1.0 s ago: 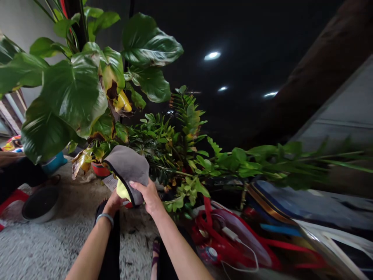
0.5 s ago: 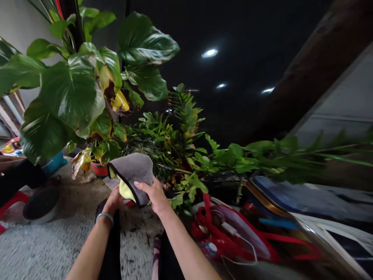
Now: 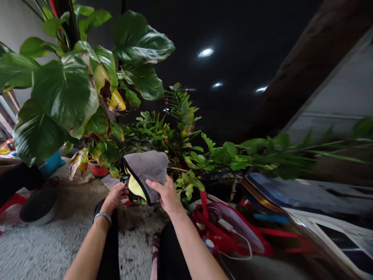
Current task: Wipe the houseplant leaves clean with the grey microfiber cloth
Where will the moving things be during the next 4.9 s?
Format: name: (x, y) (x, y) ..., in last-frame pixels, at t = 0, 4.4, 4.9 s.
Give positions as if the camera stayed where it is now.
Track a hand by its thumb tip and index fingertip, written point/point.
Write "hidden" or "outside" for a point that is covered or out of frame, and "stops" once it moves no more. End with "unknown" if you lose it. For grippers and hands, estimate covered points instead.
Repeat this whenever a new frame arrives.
grey and yellow microfiber cloth: (146, 174) (138, 172) (149, 171)

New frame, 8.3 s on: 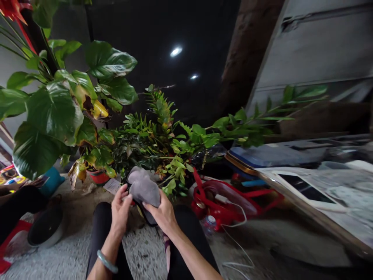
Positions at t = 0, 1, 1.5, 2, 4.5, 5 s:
grey and yellow microfiber cloth: hidden (139, 195) (122, 170) (127, 160) (121, 201) (122, 208)
left hand: (129, 195)/(125, 188) (143, 204)/(139, 192) (125, 181)/(120, 167) (129, 169)/(121, 154) (122, 218)/(115, 192) (120, 234)/(118, 199)

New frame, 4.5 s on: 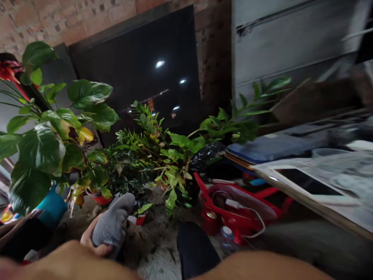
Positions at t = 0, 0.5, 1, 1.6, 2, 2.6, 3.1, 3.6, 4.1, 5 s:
grey and yellow microfiber cloth: (113, 226) (112, 233) (115, 229) (107, 188) (108, 192) (107, 181) (113, 172) (127, 160) (135, 164) (119, 200)
left hand: (112, 244)/(109, 215) (109, 263)/(108, 224) (114, 243)/(111, 216) (112, 195)/(104, 188) (110, 196)/(102, 186) (112, 186)/(105, 183) (118, 182)/(108, 172) (130, 175)/(122, 163) (135, 178)/(132, 163) (117, 205)/(113, 191)

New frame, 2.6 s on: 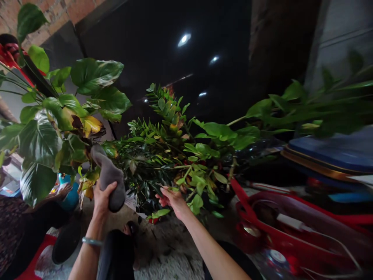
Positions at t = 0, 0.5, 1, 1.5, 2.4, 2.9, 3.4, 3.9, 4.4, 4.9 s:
grey and yellow microfiber cloth: (111, 178) (118, 169) (134, 156) (145, 161) (124, 202) (136, 208) (138, 213) (142, 208) (152, 200) (149, 197)
left hand: (116, 185)/(110, 180) (123, 182)/(112, 168) (137, 175)/(129, 159) (145, 178)/(141, 159) (121, 208)/(118, 191) (137, 213)/(135, 197) (136, 215)/(133, 199) (142, 213)/(140, 196) (150, 205)/(148, 188) (148, 200)/(150, 184)

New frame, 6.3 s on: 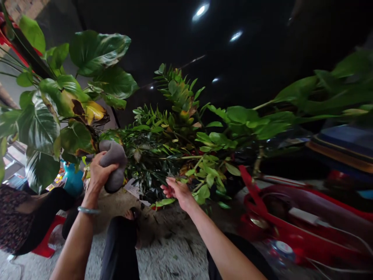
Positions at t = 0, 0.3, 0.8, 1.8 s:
grey and yellow microfiber cloth: (114, 163) (149, 207) (151, 191) (161, 202)
left hand: (119, 166)/(113, 159) (151, 205)/(147, 195) (155, 188)/(149, 178) (162, 198)/(159, 185)
right hand: (164, 180)/(165, 181) (165, 180)/(167, 182) (168, 182)/(168, 187) (229, 269)/(222, 259)

